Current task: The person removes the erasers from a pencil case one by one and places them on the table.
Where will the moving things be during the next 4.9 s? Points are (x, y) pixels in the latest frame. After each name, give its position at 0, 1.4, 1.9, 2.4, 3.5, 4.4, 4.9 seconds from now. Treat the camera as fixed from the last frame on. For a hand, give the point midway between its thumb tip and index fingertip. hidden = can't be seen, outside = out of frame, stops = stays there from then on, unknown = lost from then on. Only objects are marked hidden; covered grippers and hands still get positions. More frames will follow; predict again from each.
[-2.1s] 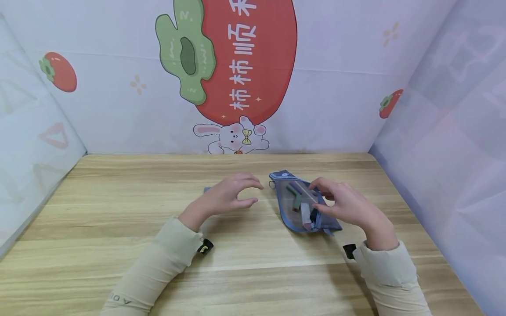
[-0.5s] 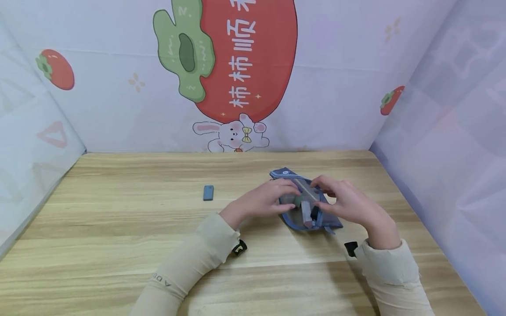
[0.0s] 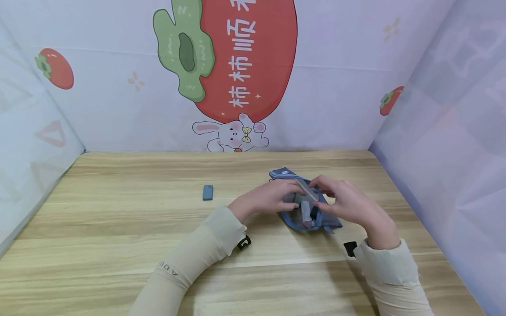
light green eraser: (297, 200) (298, 200) (297, 202) (297, 202) (295, 204) (288, 206) (282, 205)
left hand: (303, 201) (303, 202) (301, 204) (299, 205) (298, 206) (293, 207) (286, 206)

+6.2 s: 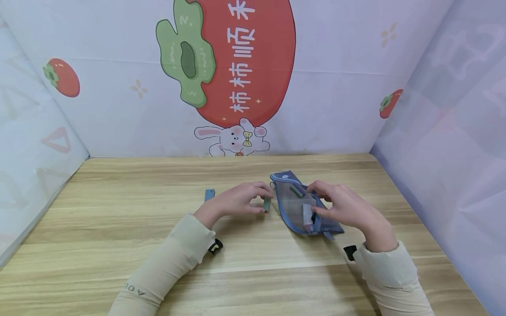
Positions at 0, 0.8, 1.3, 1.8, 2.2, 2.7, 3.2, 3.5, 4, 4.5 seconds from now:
light green eraser: (267, 205) (256, 202) (247, 200) (242, 200) (238, 199) (231, 197) (225, 195) stops
left hand: (269, 206) (257, 203) (249, 201) (243, 200) (239, 200) (232, 198) (227, 196) stops

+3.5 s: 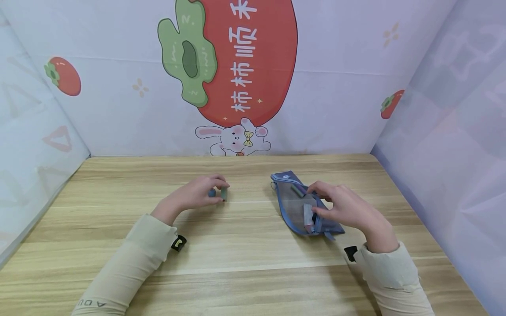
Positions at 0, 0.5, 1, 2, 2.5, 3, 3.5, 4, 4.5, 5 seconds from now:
left hand: (225, 195) (225, 196) (225, 197) (225, 198) (225, 198) (228, 195) (237, 193) (253, 196) (273, 203) (292, 211)

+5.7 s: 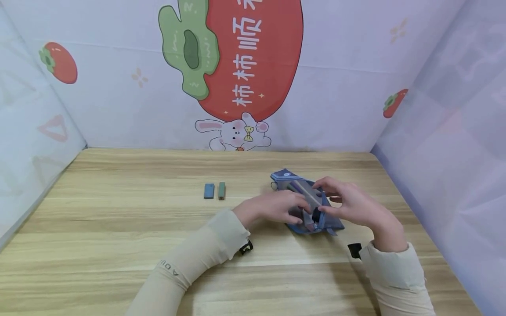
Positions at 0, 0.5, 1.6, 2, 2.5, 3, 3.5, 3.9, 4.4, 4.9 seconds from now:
left hand: (307, 219) (313, 222) (317, 226) (314, 226) (308, 220) (304, 220) (304, 220) (304, 220) stops

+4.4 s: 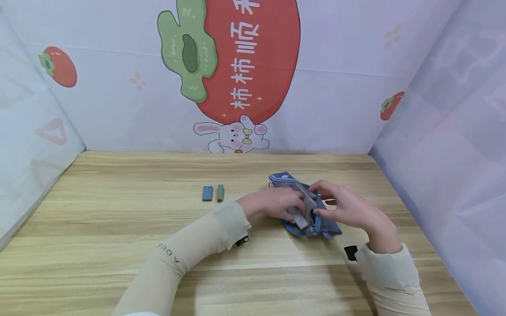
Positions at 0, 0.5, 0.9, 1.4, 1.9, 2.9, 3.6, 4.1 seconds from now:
white eraser: (299, 219) (295, 216) (292, 214) (285, 215) (277, 214) (263, 211) (251, 212) (241, 210)
left hand: (300, 221) (298, 220) (295, 217) (287, 217) (278, 217) (265, 215) (252, 215) (242, 214)

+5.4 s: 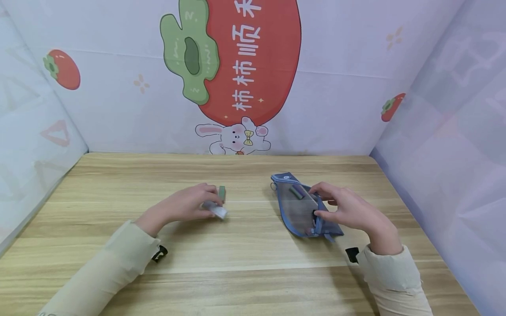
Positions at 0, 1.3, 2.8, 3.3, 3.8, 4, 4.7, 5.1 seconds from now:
white eraser: (217, 210) (201, 208) stops
left hand: (217, 214) (200, 211) (199, 213) (197, 213) (197, 205) (197, 204) (208, 205) (213, 206)

